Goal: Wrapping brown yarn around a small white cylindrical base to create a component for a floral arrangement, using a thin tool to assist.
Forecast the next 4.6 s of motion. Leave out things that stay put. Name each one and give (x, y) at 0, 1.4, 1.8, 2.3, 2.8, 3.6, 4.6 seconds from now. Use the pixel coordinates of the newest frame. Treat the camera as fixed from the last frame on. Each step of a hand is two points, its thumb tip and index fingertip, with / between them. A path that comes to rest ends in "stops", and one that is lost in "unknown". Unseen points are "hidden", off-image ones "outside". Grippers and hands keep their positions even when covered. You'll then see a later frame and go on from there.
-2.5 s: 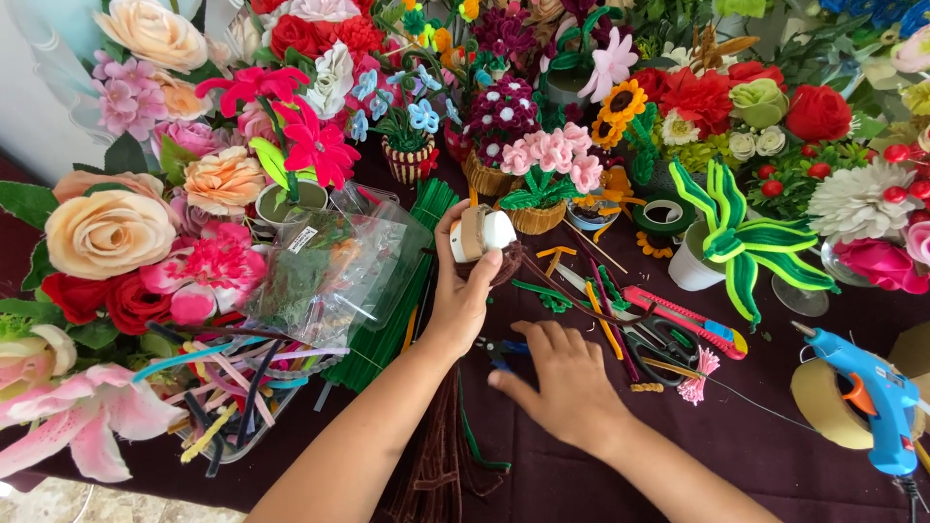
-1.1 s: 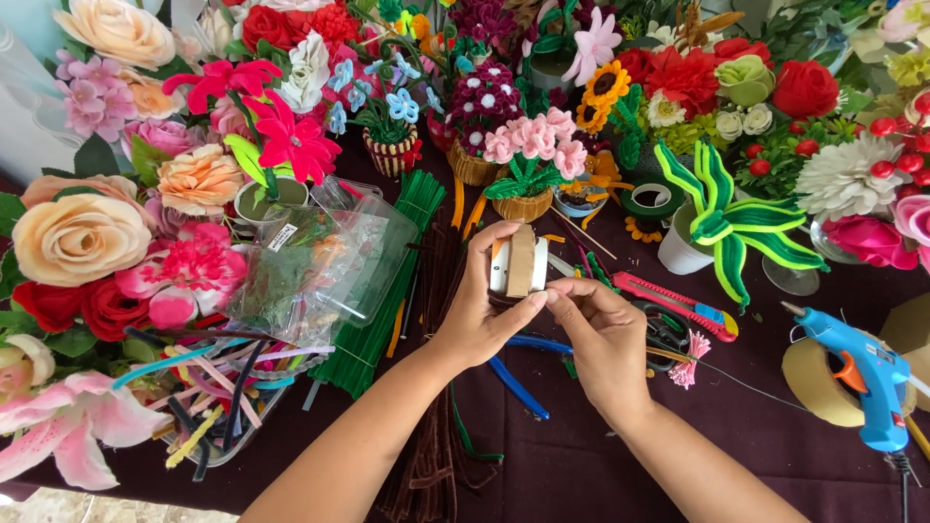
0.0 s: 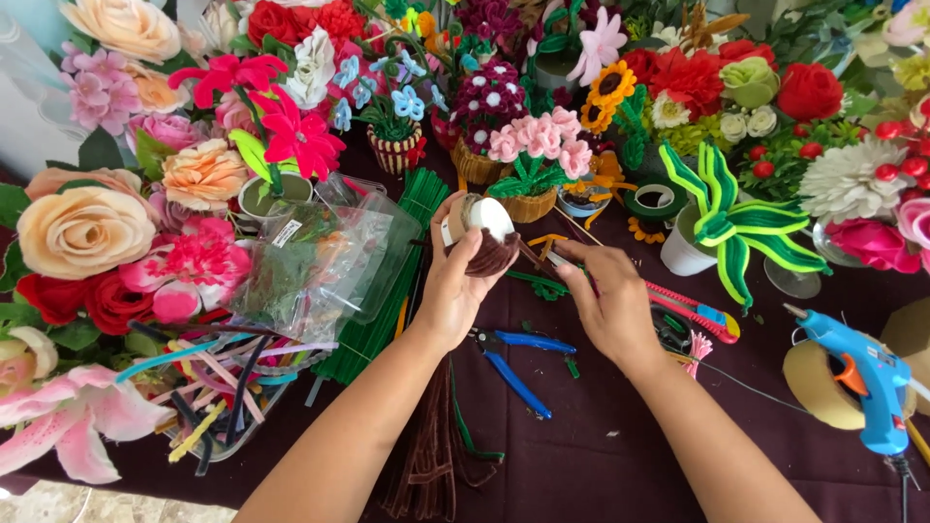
small white pot with tan band and brown wrapping: (482, 234) (519, 259) (524, 260) (507, 253) (517, 255) (526, 270) (486, 248)
blue-handled wire cutters: (514, 359) (514, 359) (514, 359) (514, 359) (514, 359) (514, 359) (552, 297)
brown pipe cleaner: (535, 260) hidden hidden (539, 274) (543, 276) (547, 286) (581, 192)
left hand: (481, 232)/(465, 199) (528, 286)/(547, 234) (528, 290)/(550, 241) (544, 294)/(506, 217) (536, 282)/(516, 229) (535, 281)/(530, 238) (492, 237)/(482, 219)
right hand: (560, 266)/(556, 248) (564, 295)/(555, 296) (560, 298)/(549, 297) (566, 291)/(546, 277) (552, 289)/(543, 281) (552, 289)/(543, 283) (558, 303)/(538, 294)

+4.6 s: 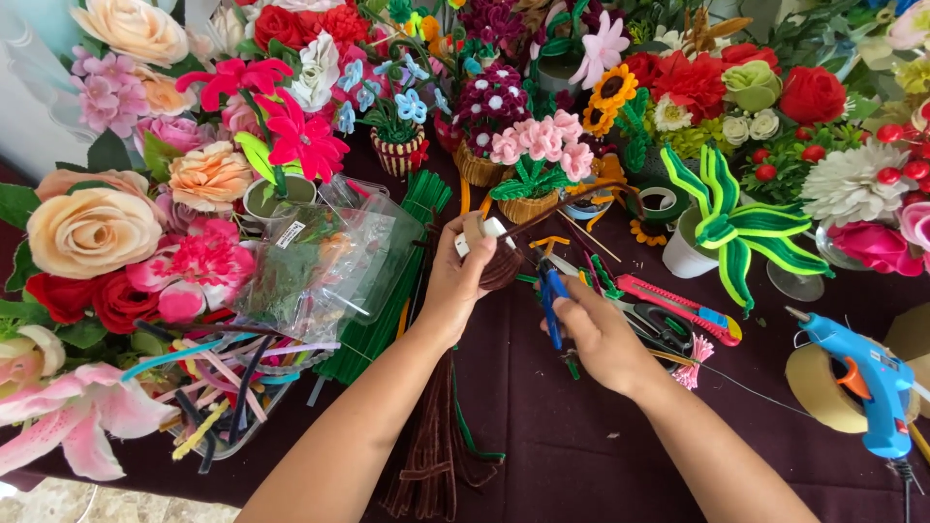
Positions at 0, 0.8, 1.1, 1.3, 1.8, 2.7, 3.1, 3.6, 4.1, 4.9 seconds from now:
small white pot with tan band and brown wrapping: (487, 248) (494, 254) (495, 254) (496, 254) (479, 242) (527, 269) (525, 267) (529, 269) (532, 271) (512, 257)
blue-handled wire cutters: (552, 298) (542, 300) (545, 302) (545, 303) (509, 335) (531, 351) stops
brown pipe cleaner: (581, 193) (596, 227) (606, 221) (608, 223) (596, 244) (596, 244) (596, 244) (596, 244) (596, 244) (587, 251)
left hand: (493, 237)/(483, 220) (507, 255)/(495, 226) (509, 256)/(496, 226) (512, 256)/(497, 225) (484, 242)/(470, 213) (551, 293)/(529, 234) (551, 291)/(525, 233) (554, 297)/(529, 236) (555, 297)/(534, 236) (521, 262)/(510, 226)
right hand: (559, 303)/(539, 295) (552, 299)/(530, 304) (550, 296)/(527, 311) (547, 295)/(525, 312) (503, 351)/(523, 307) (560, 282)/(561, 284) (550, 286)/(555, 279) (559, 285)/(561, 279) (552, 293)/(554, 284) (589, 275)/(581, 272)

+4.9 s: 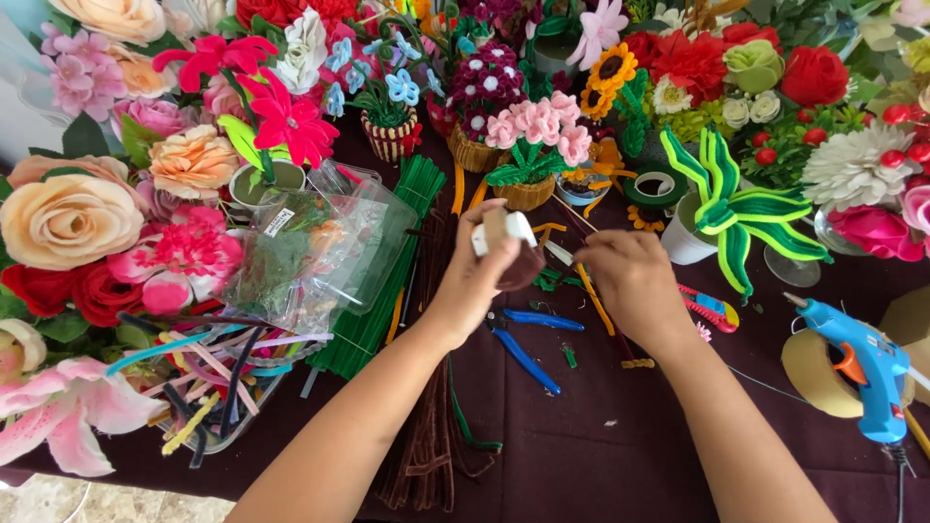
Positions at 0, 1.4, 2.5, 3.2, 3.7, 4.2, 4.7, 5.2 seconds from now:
brown pipe cleaner: (584, 237) (540, 272) (532, 264) (534, 274) (539, 279) stops
left hand: (517, 249)/(506, 211) (525, 281)/(522, 206) (532, 281)/(508, 218) (538, 287)/(518, 220) (527, 292)/(523, 221) stops
right hand: (586, 261)/(578, 258) (559, 280)/(557, 281) (551, 284)/(532, 271) (558, 275)/(549, 268) (558, 283)/(542, 280) (551, 283)/(540, 278) (544, 279)/(536, 274) (551, 284)/(535, 281)

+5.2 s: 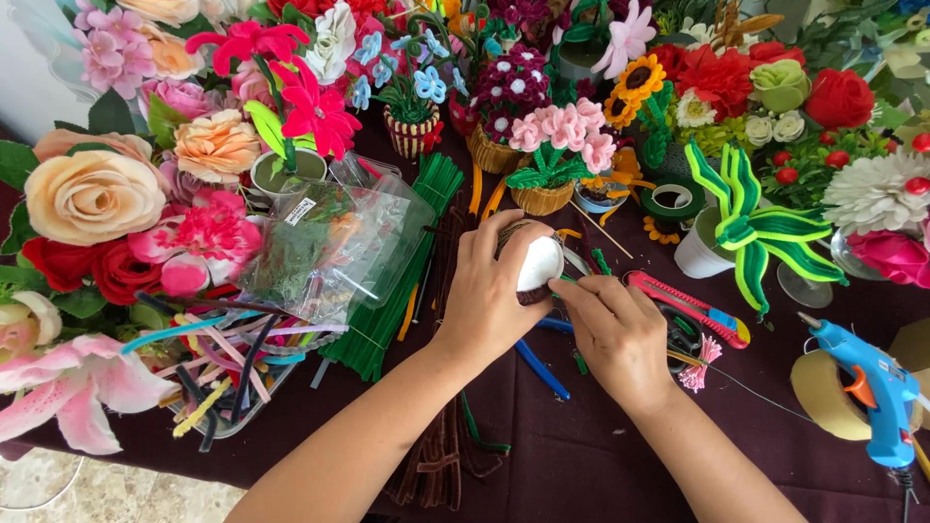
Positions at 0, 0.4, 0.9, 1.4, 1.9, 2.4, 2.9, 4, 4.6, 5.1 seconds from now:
small white pot with tan band and brown wrapping: (533, 261) (532, 257) (533, 252) (542, 263) (547, 263) (550, 267) (507, 242) (512, 240) (515, 241) (483, 226)
blue-handled wire cutters: (538, 346) (538, 346) (538, 346) (538, 346) (538, 346) (538, 346) (538, 346) (560, 294) (566, 301) (531, 319)
brown pipe cleaner: (552, 286) (555, 281) (552, 271) (570, 284) (568, 283) (568, 286) (563, 232) (568, 239) (578, 243) (594, 277)
left hand: (543, 295)/(549, 230) (560, 295)/(539, 225) (563, 290)/(537, 229) (532, 253)/(542, 227) (543, 256)/(548, 232) (558, 277)/(554, 237) (517, 228)/(506, 209) (523, 244)/(508, 211) (531, 247)/(515, 213) (492, 226)/(470, 196)
right hand: (569, 290)/(554, 286) (575, 284)/(560, 283) (579, 281)/(565, 278) (583, 279)/(571, 272) (581, 282)/(565, 276) (571, 284)/(571, 271) (528, 368)/(540, 313) (569, 294)/(536, 293) (570, 290)/(539, 312) (521, 333)/(542, 310)

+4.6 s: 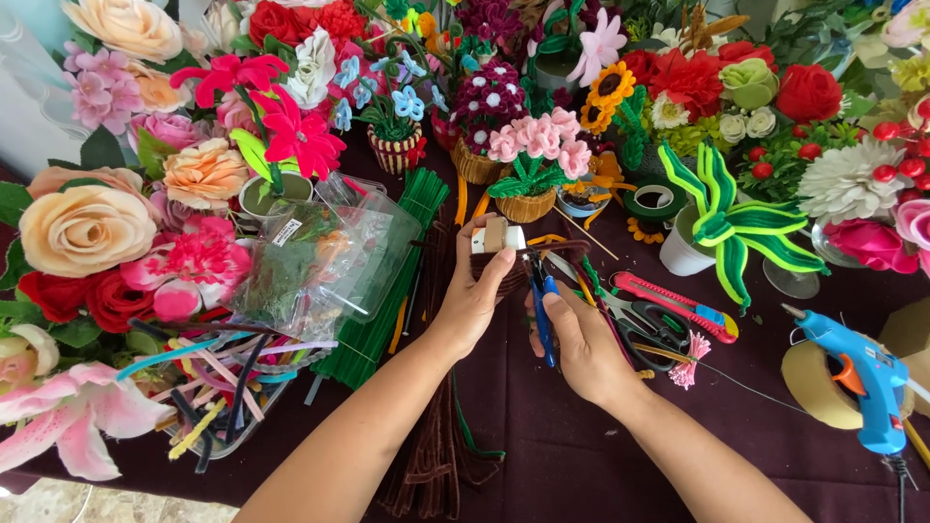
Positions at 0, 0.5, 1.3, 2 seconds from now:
small white pot with tan band and brown wrapping: (497, 248) (465, 235) (527, 265) (528, 265)
blue-handled wire cutters: (542, 304) (516, 324) (531, 346) (531, 346)
brown pipe cleaner: (561, 247) (579, 280) hidden hidden
left hand: (512, 253)/(497, 221) (473, 235)/(451, 207) (543, 288)/(531, 232) (550, 294)/(529, 233)
right hand: (552, 293)/(524, 317) (509, 338)/(531, 314) (556, 283)/(548, 284) (555, 287)/(559, 279)

